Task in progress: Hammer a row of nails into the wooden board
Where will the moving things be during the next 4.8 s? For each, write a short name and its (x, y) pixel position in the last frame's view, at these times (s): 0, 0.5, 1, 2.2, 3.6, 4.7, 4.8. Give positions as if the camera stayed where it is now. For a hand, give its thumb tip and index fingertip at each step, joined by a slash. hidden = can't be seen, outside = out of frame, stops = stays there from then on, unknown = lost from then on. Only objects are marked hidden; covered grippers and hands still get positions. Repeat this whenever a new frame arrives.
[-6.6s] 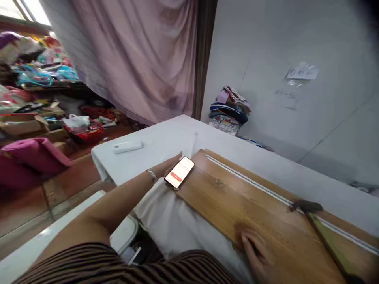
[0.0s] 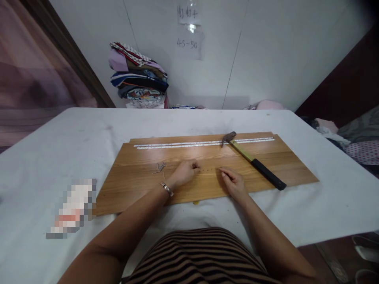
claw hammer with yellow and black handle: (252, 161) (252, 161) (252, 161) (252, 161) (251, 160) (248, 180) (248, 180)
small metal nail: (200, 168) (201, 169) (201, 169) (201, 171) (189, 169) stops
left hand: (198, 170)/(199, 172) (199, 170)/(200, 173) (199, 170)/(199, 174) (198, 172)/(199, 178) (187, 169)/(188, 172) stops
right hand: (223, 173)/(217, 171) (221, 174)/(216, 172) (221, 175)/(214, 173) (221, 175)/(215, 175) (246, 158)/(245, 155) (238, 165)/(234, 164) (238, 165)/(234, 164)

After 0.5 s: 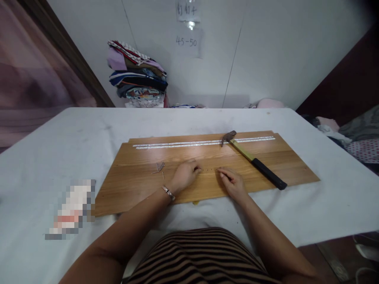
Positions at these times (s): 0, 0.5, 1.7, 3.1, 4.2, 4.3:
claw hammer with yellow and black handle: (252, 160) (252, 160) (252, 160) (251, 159) (248, 179) (248, 179)
small metal nail: (200, 169) (201, 169) (201, 170) (189, 169) stops
left hand: (199, 170)/(200, 173) (198, 170)/(199, 174) (198, 172)/(199, 178) (187, 168)/(187, 172) stops
right hand: (221, 174)/(216, 172) (221, 175)/(214, 173) (220, 175)/(214, 174) (246, 157)/(245, 154) (238, 165)/(234, 163) (238, 165)/(234, 163)

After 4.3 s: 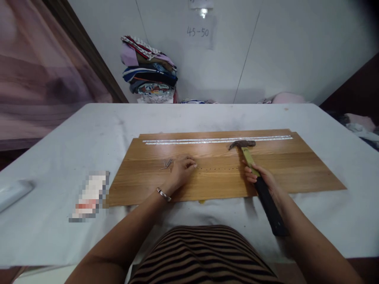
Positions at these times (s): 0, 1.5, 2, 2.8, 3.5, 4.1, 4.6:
claw hammer with yellow and black handle: (258, 181) (232, 196) (232, 200) stops
right hand: (248, 165)/(244, 163) (217, 182)/(216, 162) (214, 188)/(213, 168) (214, 189)/(209, 168) stops

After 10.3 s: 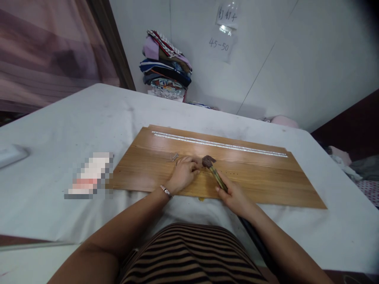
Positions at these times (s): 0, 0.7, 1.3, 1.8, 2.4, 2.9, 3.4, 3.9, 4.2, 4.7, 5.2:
claw hammer with yellow and black handle: (232, 200) (232, 201) (231, 201) (232, 201) (233, 201) (232, 201) (232, 201) (234, 197) (246, 188) (243, 196) (240, 199)
right hand: (216, 188)/(212, 169) (216, 188)/(211, 169) (216, 188)/(211, 168) (216, 188)/(211, 168) (217, 188)/(213, 168) (216, 188)/(211, 168) (216, 188)/(211, 168) (217, 181)/(213, 163) (232, 177)/(218, 157) (228, 183)/(217, 164) (224, 185)/(214, 165)

